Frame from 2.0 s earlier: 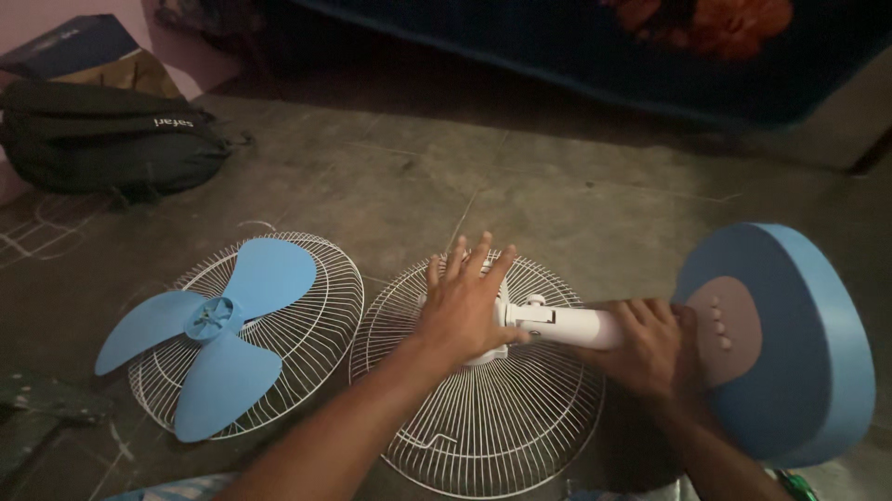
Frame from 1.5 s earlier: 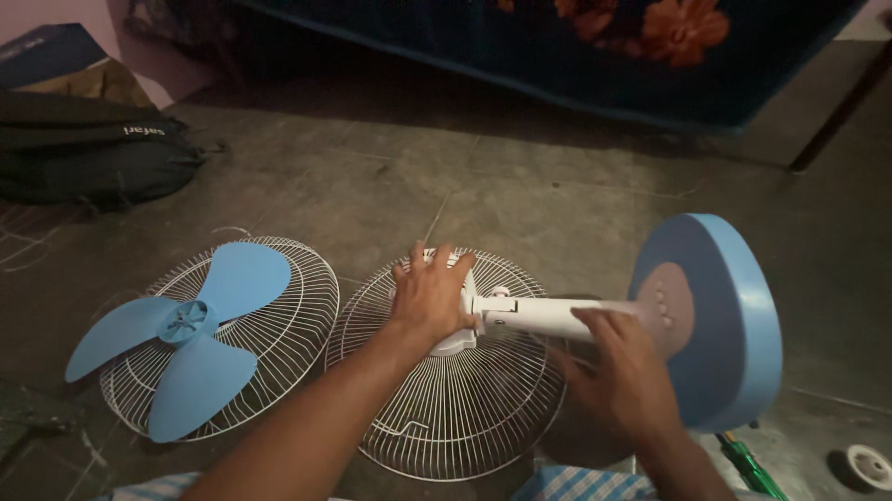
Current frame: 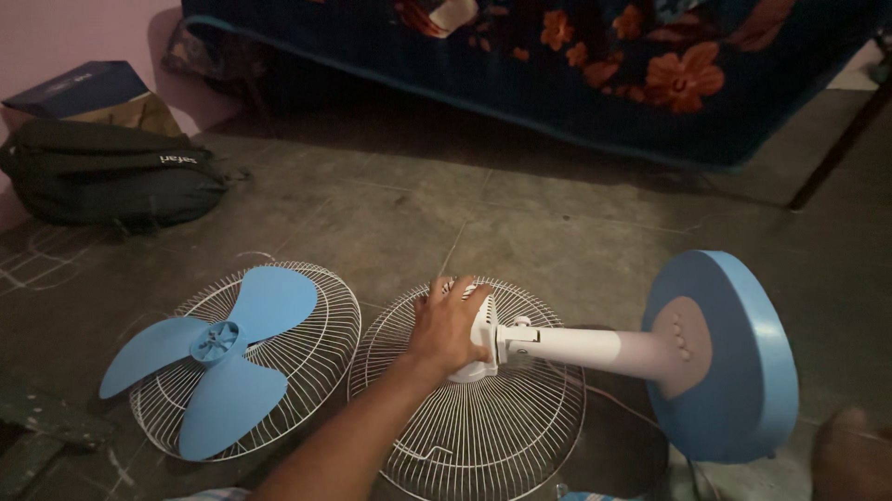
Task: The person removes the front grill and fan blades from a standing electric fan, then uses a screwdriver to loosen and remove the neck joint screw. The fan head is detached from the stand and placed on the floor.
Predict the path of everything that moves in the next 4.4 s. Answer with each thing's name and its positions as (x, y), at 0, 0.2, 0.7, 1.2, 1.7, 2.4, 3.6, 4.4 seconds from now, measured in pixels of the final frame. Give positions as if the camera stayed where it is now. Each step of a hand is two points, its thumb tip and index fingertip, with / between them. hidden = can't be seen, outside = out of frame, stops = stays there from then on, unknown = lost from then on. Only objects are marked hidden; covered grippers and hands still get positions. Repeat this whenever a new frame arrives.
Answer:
blue and white table fan body with rear grill: (555, 345) (554, 346) (562, 346) (562, 345) (562, 349) (565, 347) (559, 326) (500, 351)
green-handled screwdriver: hidden hidden (551, 401) (529, 401) (808, 334) hidden hidden (522, 349)
left hand: (489, 365)/(488, 288) (487, 365)/(483, 283) (499, 364)/(487, 284) (512, 365)/(519, 325) (447, 403)/(391, 379) (415, 425)/(384, 455) (544, 379)/(484, 318) (491, 390)/(490, 336)
right hand: (703, 389)/(701, 386) (689, 390)/(685, 385) (551, 404)/(540, 406) (524, 395)/(512, 400) (713, 329)/(741, 349) (525, 361)/(522, 320) (534, 294)/(561, 297) (526, 302)/(542, 321)

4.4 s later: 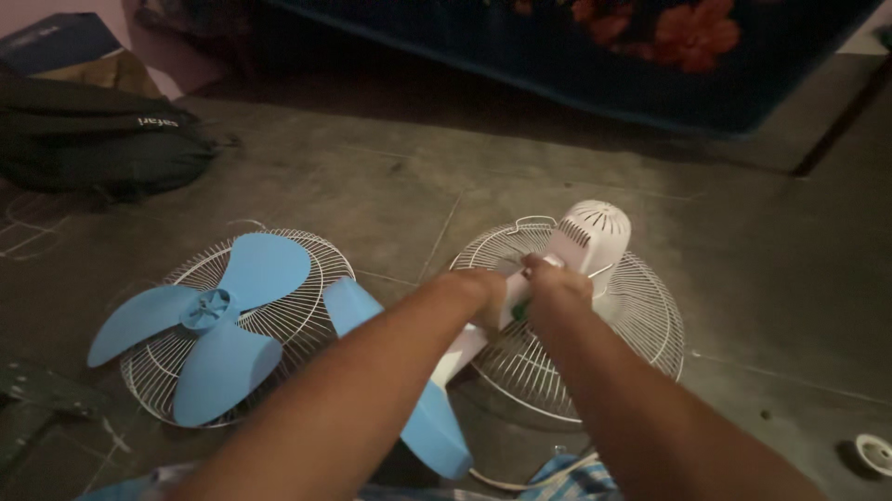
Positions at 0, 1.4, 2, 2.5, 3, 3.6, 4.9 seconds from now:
blue and white table fan body with rear grill: (502, 306) (471, 292) (477, 287) stops
green-handled screwdriver: (524, 303) (522, 353) (564, 350) (554, 356) (541, 351) (530, 347) (529, 348)
left hand: (493, 344)/(492, 293) (484, 313)/(505, 267) (485, 313)/(502, 263) (477, 301)/(464, 262) (503, 310)/(489, 269) (505, 301)/(493, 267) (505, 301)/(494, 266)
right hand: (527, 258)/(544, 277) (516, 359)/(518, 340) (579, 359)/(552, 327) (558, 356)/(541, 332) (540, 353)/(532, 332) (528, 349)/(527, 333) (537, 341)/(517, 345)

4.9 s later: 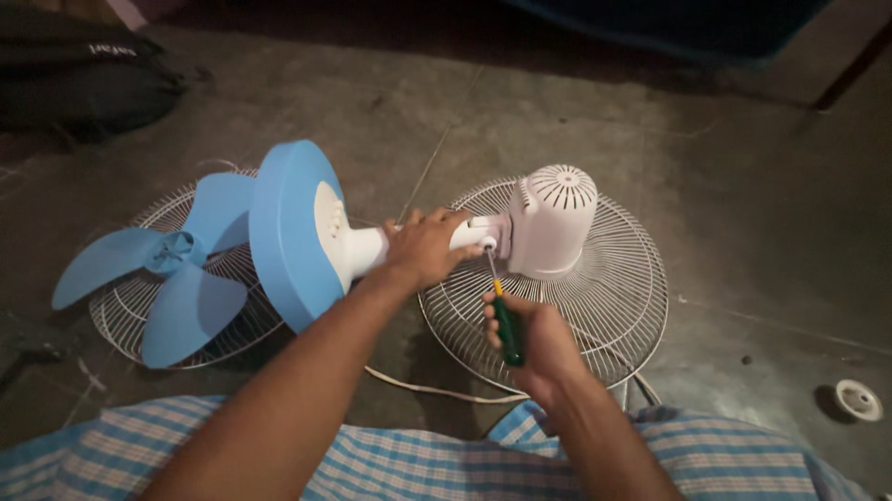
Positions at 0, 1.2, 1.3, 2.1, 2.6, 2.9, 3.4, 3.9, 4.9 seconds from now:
left hand: (478, 254)/(468, 217) (475, 250)/(470, 213) (475, 251)/(470, 213) (472, 253)/(467, 213) (469, 252)/(463, 214) (468, 252)/(463, 213) (464, 255)/(456, 200) (465, 283)/(438, 213) (455, 281)/(423, 216)
right hand: (509, 295)/(488, 299) (499, 294)/(504, 296) (499, 296)/(505, 297) (508, 300)/(502, 309) (506, 299)/(489, 306) (499, 303)/(506, 303) (520, 295)/(489, 310) (506, 301)/(521, 313) (505, 302)/(524, 294)

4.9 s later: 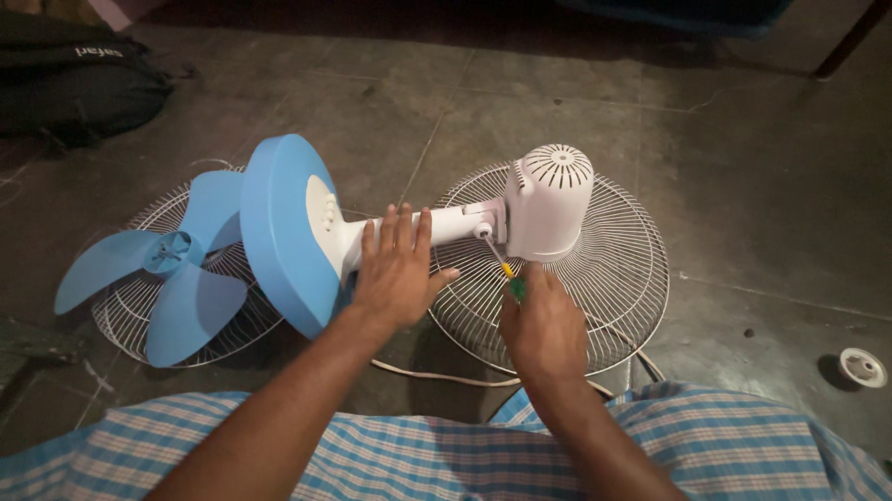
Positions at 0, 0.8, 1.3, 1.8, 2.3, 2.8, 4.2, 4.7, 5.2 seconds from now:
left hand: (456, 272)/(422, 208) (454, 241)/(427, 211) (474, 210)/(466, 208) (461, 240)/(440, 197) (453, 260)/(427, 201) (451, 267)/(435, 197) (447, 275)/(431, 198) stops
right hand: (507, 291)/(526, 282) (503, 283)/(507, 295) (506, 286)/(507, 295) (506, 285)/(505, 298) (508, 280)/(502, 294) (513, 285)/(504, 296) (494, 291)/(504, 289) (503, 281)/(490, 287) (506, 291)/(497, 282)

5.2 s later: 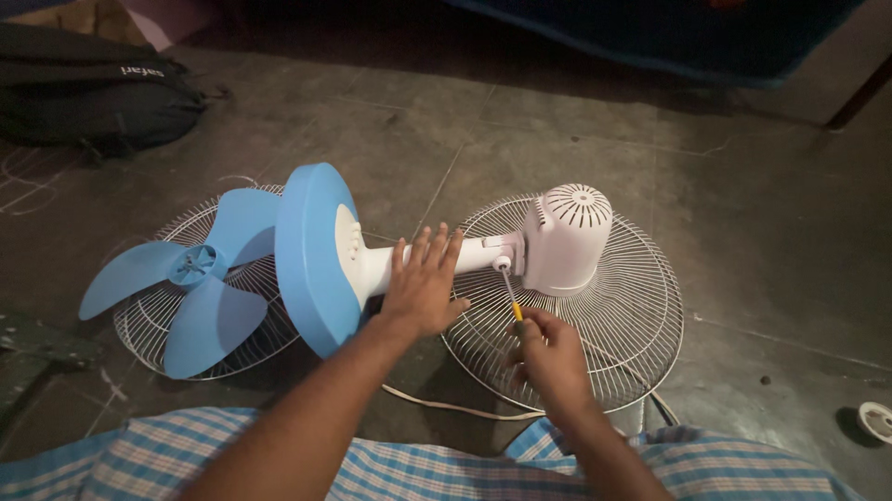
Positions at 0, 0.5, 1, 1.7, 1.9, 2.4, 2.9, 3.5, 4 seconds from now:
left hand: (465, 305)/(454, 229) (465, 308)/(454, 231) (503, 288)/(483, 301) (513, 294)/(512, 309) (519, 298)/(515, 312) (519, 306)/(513, 321) (528, 313)/(514, 324) (517, 284)/(495, 283) (494, 253)/(459, 222)
right hand: (524, 323)/(514, 312) (522, 345)/(520, 308) (500, 333)/(517, 304) (531, 330)/(503, 345) (519, 333)/(518, 348) (531, 326)/(512, 345) (512, 337)/(517, 354) (537, 315)/(508, 334) (526, 315)/(507, 343)

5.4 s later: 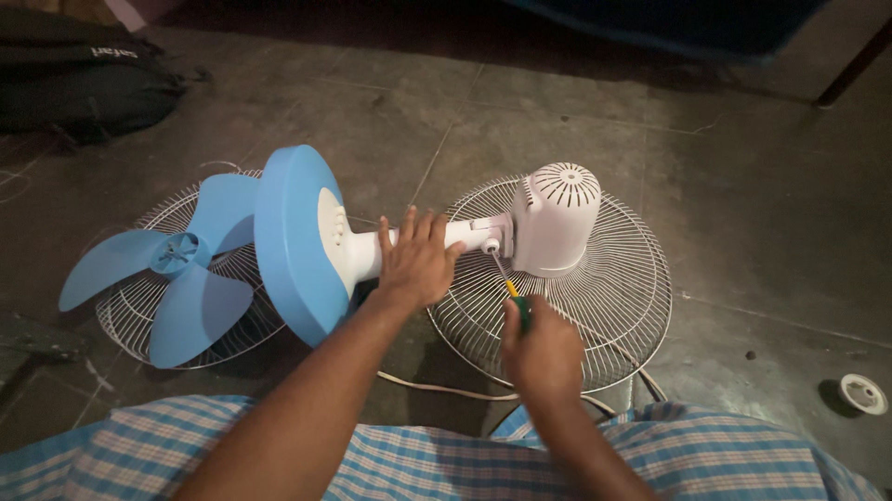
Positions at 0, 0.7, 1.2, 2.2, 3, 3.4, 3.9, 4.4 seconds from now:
left hand: (459, 245)/(441, 214) (475, 265)/(442, 207) (470, 264)/(443, 213) (448, 257)/(435, 216) stops
right hand: (515, 300)/(522, 311) (518, 298)/(528, 316) (532, 291)/(504, 314) (527, 290)/(500, 304) (510, 296)/(512, 310) (513, 294)/(494, 315) (501, 299)/(513, 312) (525, 293)/(498, 304)

